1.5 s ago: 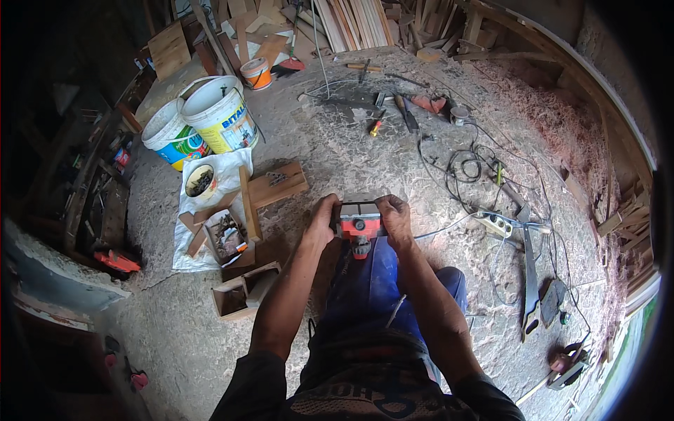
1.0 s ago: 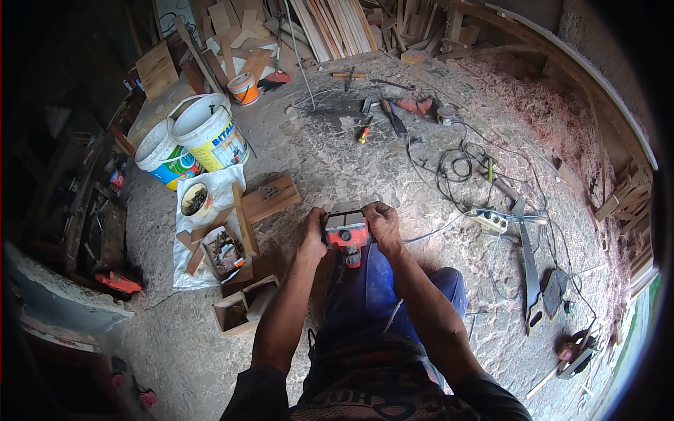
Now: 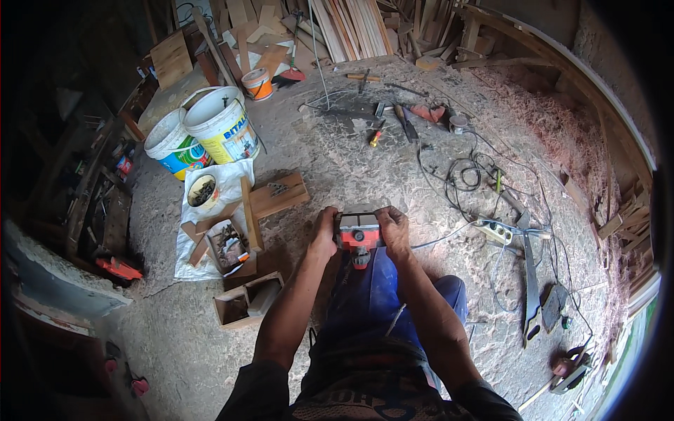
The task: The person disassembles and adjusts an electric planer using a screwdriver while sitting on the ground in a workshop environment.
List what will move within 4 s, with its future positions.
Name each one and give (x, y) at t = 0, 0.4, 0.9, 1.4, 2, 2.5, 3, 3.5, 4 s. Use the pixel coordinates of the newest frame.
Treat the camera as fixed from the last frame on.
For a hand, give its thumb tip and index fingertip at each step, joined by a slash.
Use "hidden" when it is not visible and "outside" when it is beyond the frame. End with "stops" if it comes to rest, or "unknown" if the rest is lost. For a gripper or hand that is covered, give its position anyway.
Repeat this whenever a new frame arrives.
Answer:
red electric planer with metal sole: (359, 232) (357, 235) (381, 227) (404, 217) (417, 218) (419, 230) (425, 229) stops
metal T-handle socket wrench: (472, 333) (472, 333) (472, 333) (487, 326) (504, 319) (511, 243) (478, 242) (472, 237) (468, 233)
left hand: (335, 209)/(338, 214) (339, 212)/(351, 219) (363, 206)/(371, 215) (400, 198)/(393, 201) (420, 207)/(412, 200) (428, 220)/(418, 207) (420, 219)/(415, 204) (410, 220)/(413, 203) (410, 221)/(413, 202)
right hand: (378, 213)/(374, 216) (381, 215)/(377, 219) (410, 217)/(404, 210) (465, 283)/(463, 277) (495, 336)/(502, 341) (510, 305)/(505, 298) (474, 302)/(474, 274) (469, 290)/(466, 265) (467, 289)/(463, 264)

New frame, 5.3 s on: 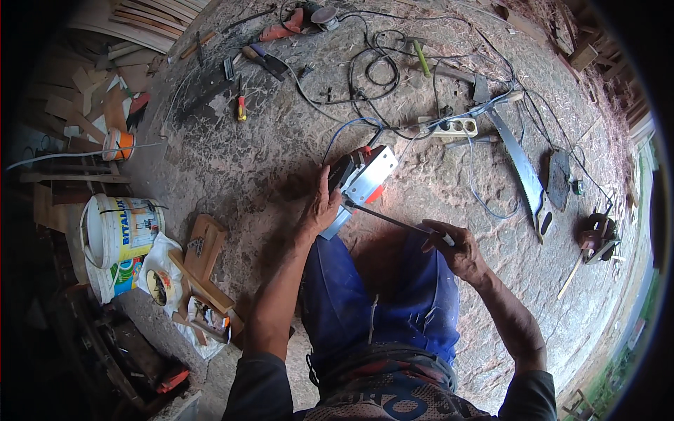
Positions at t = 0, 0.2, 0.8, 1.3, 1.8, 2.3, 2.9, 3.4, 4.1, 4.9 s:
right hand: (435, 244)/(426, 225) (434, 250)/(425, 229) (440, 268)/(424, 244) (439, 258)/(425, 239) (433, 254)/(425, 239) (435, 271)/(417, 246) (438, 263)/(419, 240) (423, 247)/(421, 237) (428, 263)/(420, 243) (436, 269)/(417, 248)

